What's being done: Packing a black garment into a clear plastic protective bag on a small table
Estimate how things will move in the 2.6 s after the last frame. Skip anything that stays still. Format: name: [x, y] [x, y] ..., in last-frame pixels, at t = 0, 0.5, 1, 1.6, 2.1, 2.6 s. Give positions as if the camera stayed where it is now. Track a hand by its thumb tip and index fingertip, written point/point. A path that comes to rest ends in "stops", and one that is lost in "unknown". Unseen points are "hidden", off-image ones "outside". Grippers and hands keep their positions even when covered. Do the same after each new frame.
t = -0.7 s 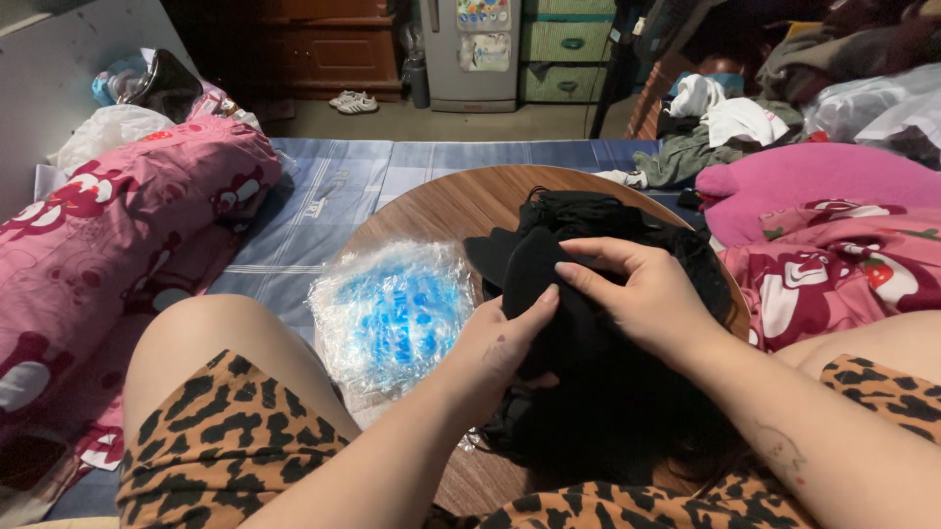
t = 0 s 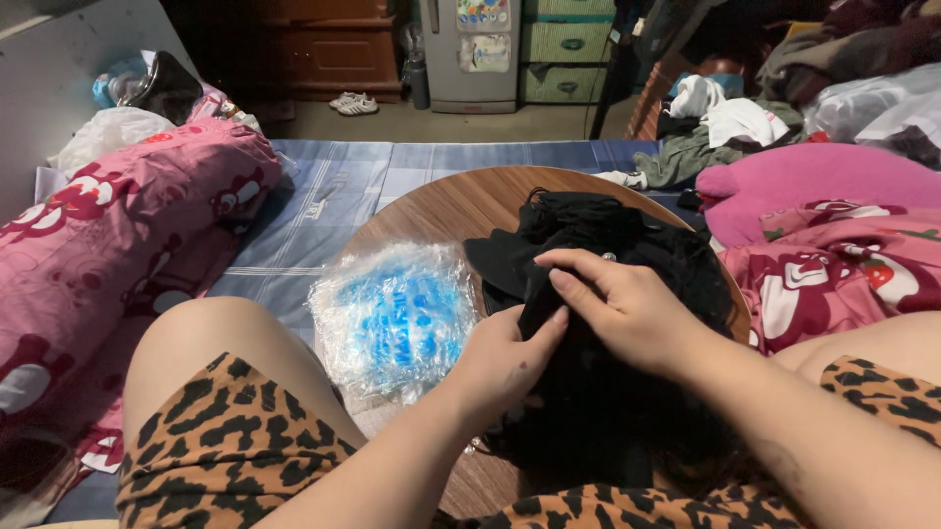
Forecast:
bunch of black fabric pieces: [525, 282] [522, 278] [515, 267] [477, 265] stops
left hand: [566, 316]/[556, 339] [548, 288]/[550, 328] [477, 244]/[497, 289] [442, 243]/[476, 280] stops
right hand: [562, 278]/[542, 260] [558, 301]/[567, 222] [588, 288]/[586, 275] [602, 346]/[597, 288] [609, 353]/[599, 293] [608, 346]/[592, 281]

